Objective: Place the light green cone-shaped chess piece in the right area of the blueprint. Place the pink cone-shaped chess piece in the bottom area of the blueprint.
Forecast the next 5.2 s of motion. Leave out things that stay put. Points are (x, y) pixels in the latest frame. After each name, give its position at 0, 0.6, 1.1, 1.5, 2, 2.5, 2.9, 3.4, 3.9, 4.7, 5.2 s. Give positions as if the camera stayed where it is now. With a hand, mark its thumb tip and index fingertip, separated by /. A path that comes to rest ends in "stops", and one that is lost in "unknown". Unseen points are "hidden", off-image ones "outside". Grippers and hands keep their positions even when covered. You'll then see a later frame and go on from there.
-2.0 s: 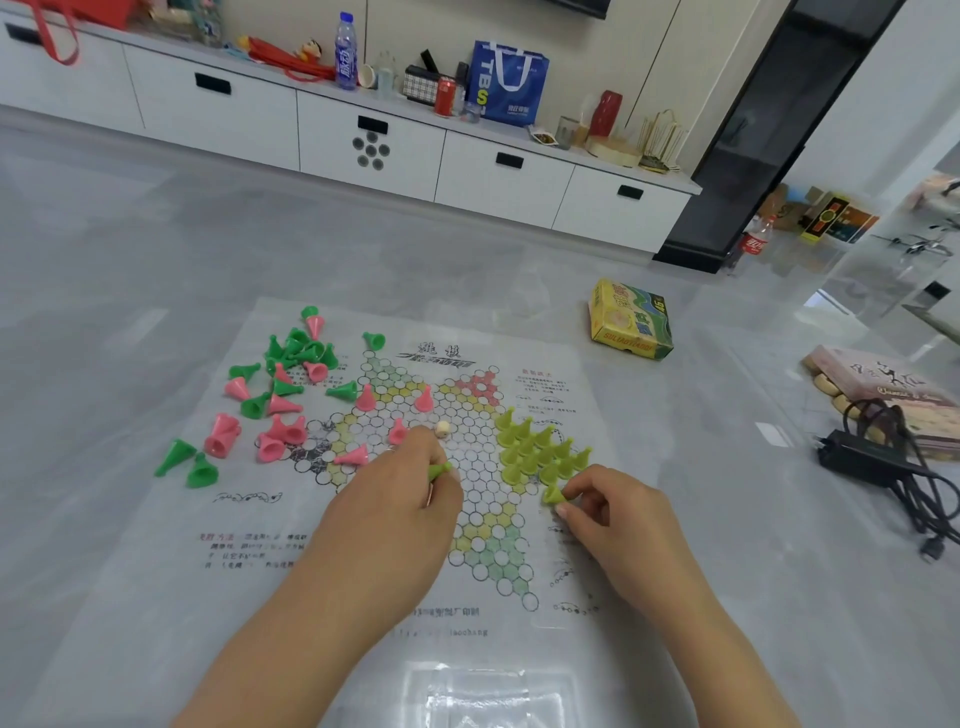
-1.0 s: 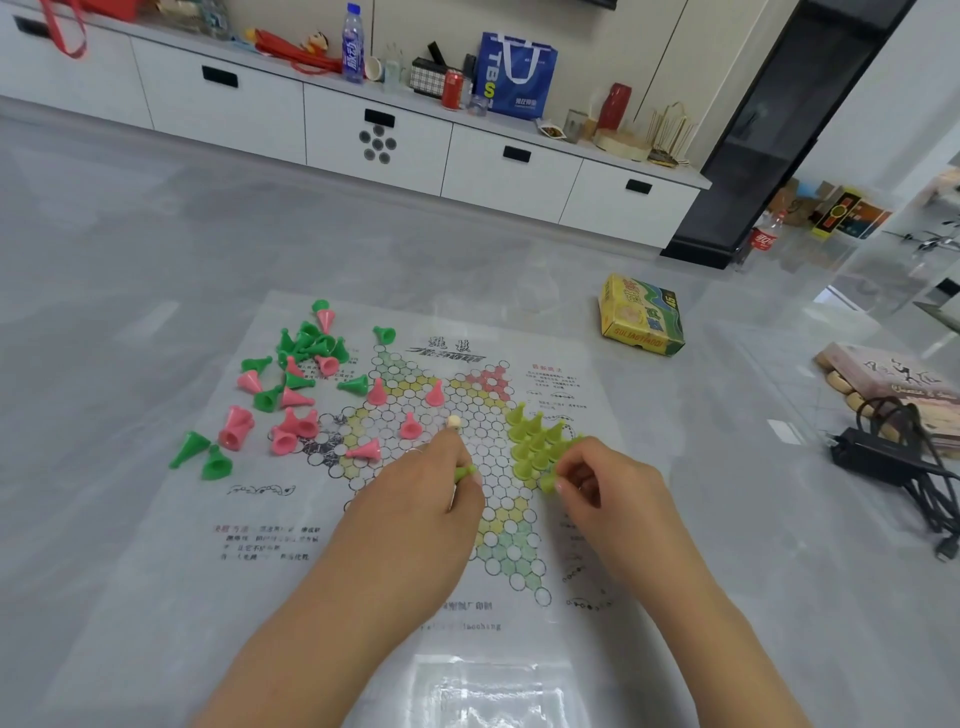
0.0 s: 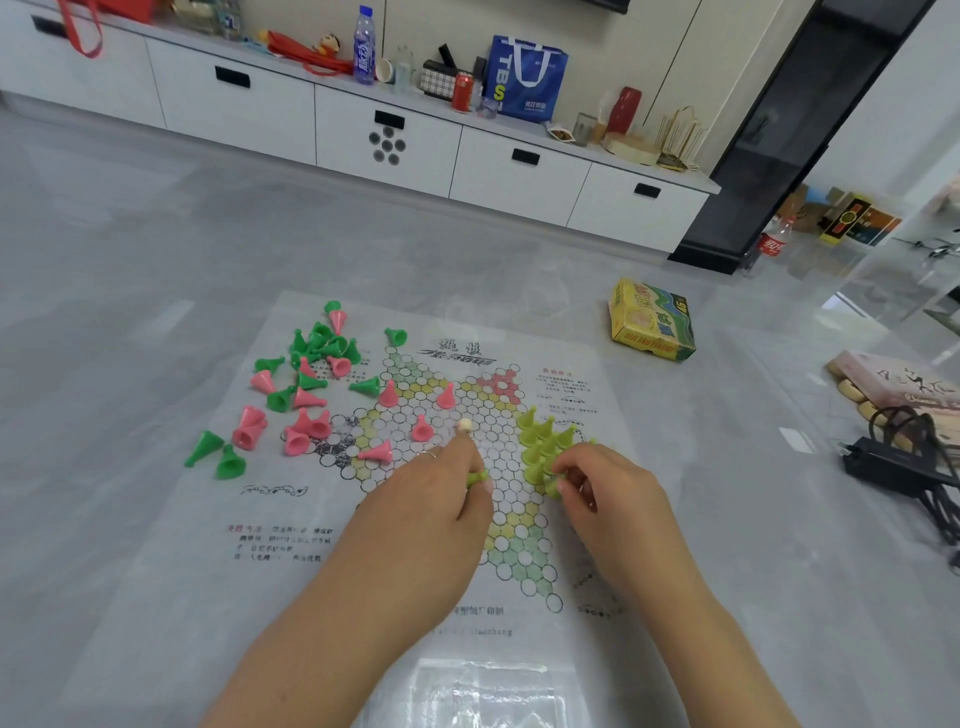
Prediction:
light green cone piece: (475, 477) (474, 484) (462, 478) (475, 489) (586, 453) (576, 466) (556, 484) (538, 495) (538, 495) (538, 500) hidden
dark green cone piece: (206, 446) (206, 446) (206, 446) (206, 446) hidden hidden hidden hidden hidden hidden (287, 557)
left hand: (488, 454)/(482, 481) (475, 468)/(489, 460) (466, 481)/(476, 483) (487, 485)/(501, 465) (340, 431)/(330, 369) (267, 425)/(274, 433) (251, 376)/(248, 442) (232, 378)/(249, 440) (228, 374)/(248, 439) (214, 371)/(250, 440) (278, 425)/(267, 463)
right hand: (558, 474)/(545, 470) (489, 490)/(474, 482) (462, 476)/(461, 487) (482, 475)/(478, 485) (595, 443)/(587, 449) (592, 454)/(586, 458) (564, 463)/(557, 472) (549, 473)/(538, 482) (550, 475)/(540, 480) (571, 436)/(556, 466) (374, 493)/(352, 492)

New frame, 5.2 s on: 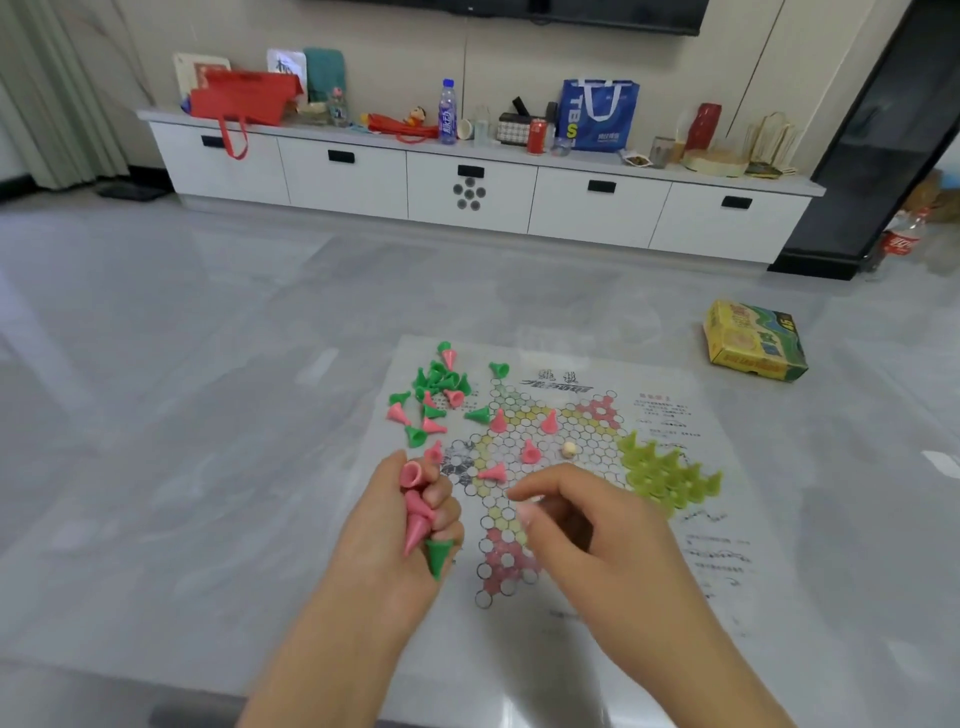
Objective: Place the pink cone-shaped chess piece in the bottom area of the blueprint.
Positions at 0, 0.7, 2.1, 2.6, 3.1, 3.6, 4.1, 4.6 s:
pink cone piece: hidden hidden (552, 520) (659, 476) (534, 545) (499, 557) (485, 592) (481, 597)
pink cone piece: (417, 530) (387, 495) stops
dark green cone piece: (437, 557) hidden (353, 477) stops
left hand: (420, 448)/(419, 478) (507, 419)/(536, 459) (512, 513)/(549, 517) (498, 506)/(521, 499) (366, 445)/(393, 467) (369, 444)/(395, 459) (399, 449)/(420, 448) (422, 456)/(451, 450)
right hand: (509, 502)/(494, 501) (528, 479)/(503, 469) (516, 512)/(500, 505) (620, 459)/(580, 458) (511, 545)/(510, 548) (489, 558)/(488, 558) (480, 596)/(479, 592) (479, 588)/(474, 586)

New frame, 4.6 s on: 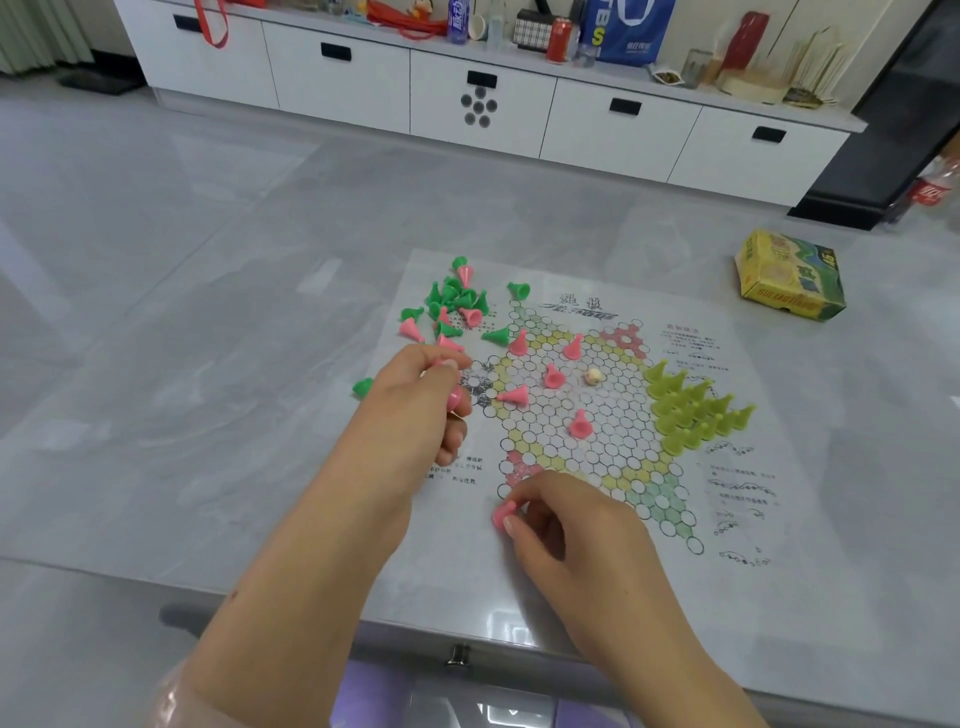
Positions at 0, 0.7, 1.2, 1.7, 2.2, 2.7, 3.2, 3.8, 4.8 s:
pink cone piece: hidden (537, 461) (565, 456) (563, 471) (536, 501) stops
pink cone piece: hidden hidden hidden hidden (474, 401) (475, 405) (484, 467) (519, 488) (513, 498)
left hand: (445, 369)/(479, 364) (538, 421)/(543, 466) (545, 431)/(594, 419) (475, 409)/(510, 382) (507, 382)/(471, 403) (520, 385)/(507, 417) (490, 436)/(494, 451) (513, 468)/(524, 468) (406, 425)/(428, 386)
right hand: (503, 507)/(498, 505) (532, 468)/(521, 419) (547, 472)/(545, 453) (556, 471)/(554, 474) (535, 493)/(525, 494) (527, 502)/(520, 501) (549, 480)/(536, 463) (573, 468)/(553, 472) (580, 464)/(558, 461)

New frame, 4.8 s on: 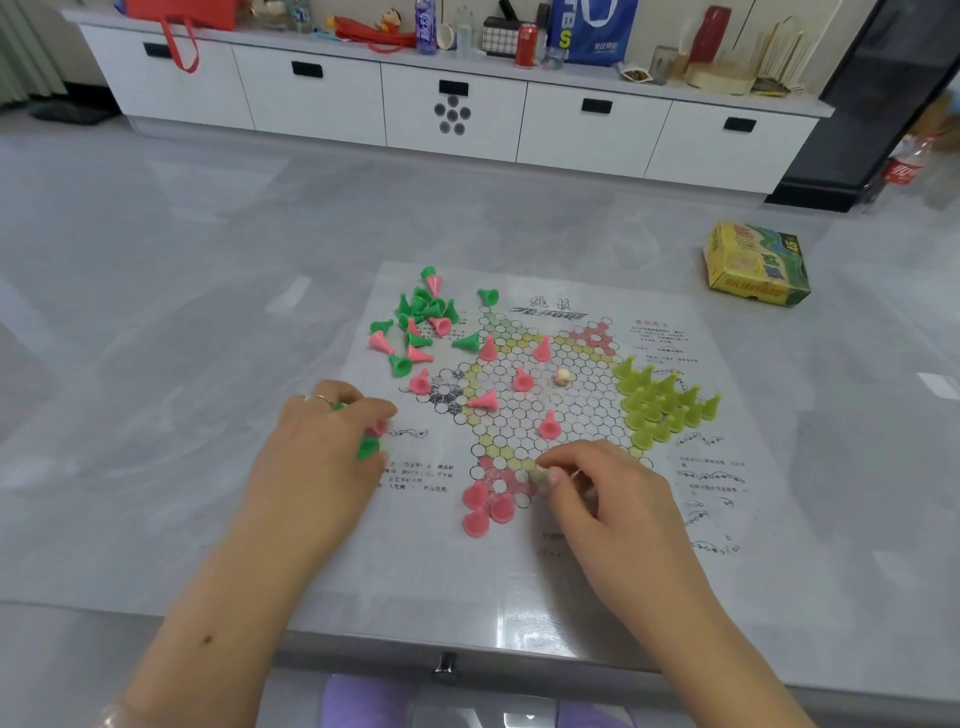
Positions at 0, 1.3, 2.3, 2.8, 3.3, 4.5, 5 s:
pink cone piece: (549, 426) (615, 454) hidden hidden hidden hidden hidden
pink cone piece: (378, 428) (480, 486) hidden hidden hidden hidden hidden
left hand: (375, 438)/(396, 398) (456, 434)/(505, 393) (443, 451)/(465, 438) (476, 467)/(484, 451) (486, 478)/(489, 472) (498, 503)/(483, 498) (491, 505)/(465, 490)
right hand: (545, 465)/(525, 464) (607, 411)/(584, 417) (501, 499)/(495, 495) (498, 503)/(490, 492) (494, 495)/(492, 495) (510, 501)/(497, 482) (509, 501)/(500, 484)

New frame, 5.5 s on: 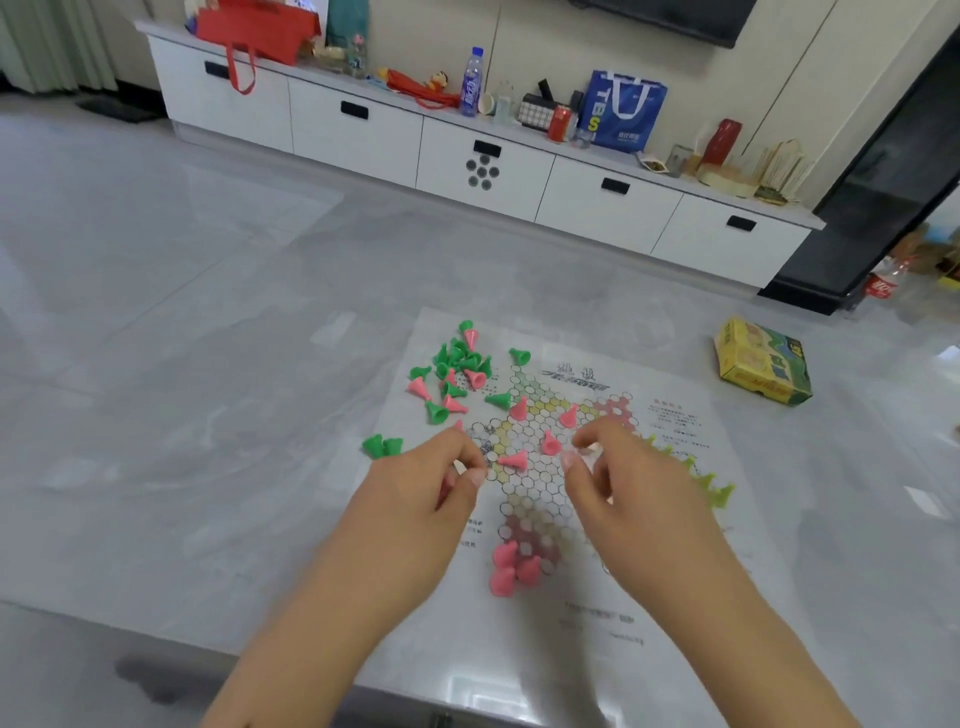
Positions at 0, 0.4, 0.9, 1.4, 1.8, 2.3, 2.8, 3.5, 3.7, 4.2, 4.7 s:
pink cone piece: hidden hidden hidden (602, 472) (588, 517) (559, 561) stops
pink cone piece: (514, 459) (520, 449) hidden hidden hidden hidden hidden (527, 482) (531, 497) (541, 532) (528, 543)
left hand: (481, 453)/(487, 478) (467, 449)/(475, 463) (459, 443)/(480, 437) (488, 450)/(510, 438) (460, 444)/(490, 445) (430, 453)/(471, 449) (464, 449)/(477, 457) (520, 465)/(539, 468) (540, 462)/(547, 469) (461, 469)/(477, 463) (465, 467)/(472, 461)
right hand: (559, 441)/(558, 436) (485, 433)/(521, 391) (436, 450)/(451, 449) (594, 477)/(589, 458) (576, 522)/(576, 517) (559, 554)/(547, 553) (549, 557)/(540, 558) (533, 511)/(527, 493) (540, 496)/(539, 502) (550, 523)/(544, 528) (530, 525)/(526, 533)

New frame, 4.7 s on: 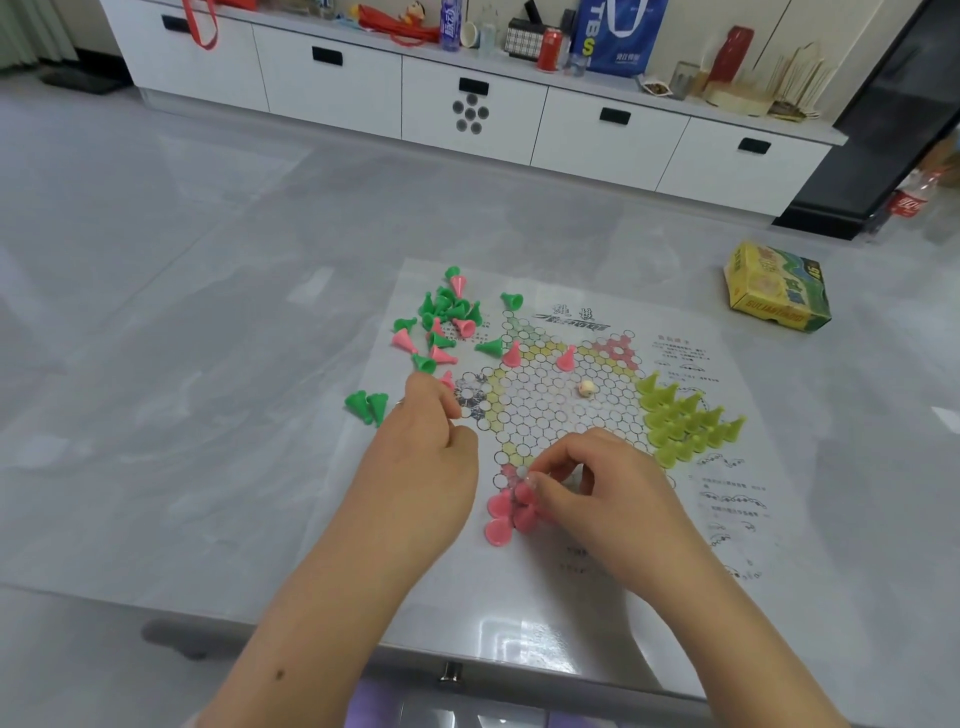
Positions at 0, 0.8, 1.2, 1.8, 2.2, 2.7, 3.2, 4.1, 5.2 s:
pink cone piece: hidden (459, 412) (510, 441) (522, 450) (503, 476) stops
pink cone piece: hidden hidden hidden hidden hidden (436, 426) (471, 455) (621, 409) (636, 400)
left hand: (449, 416)/(457, 409) (467, 409)/(473, 412) (547, 442)/(515, 437) (457, 435)/(470, 412) (415, 433)/(454, 417) (471, 425)/(450, 397) (501, 457)/(492, 406) (413, 329)/(411, 332) (447, 319)/(470, 279)
right hand: (525, 472)/(521, 480) (524, 469)/(524, 492) (529, 425)/(512, 448) (526, 425)/(526, 454) (506, 449)/(506, 478) (507, 456)/(503, 481) (483, 426)/(475, 447) (638, 377)/(620, 406) (650, 367)/(631, 398)

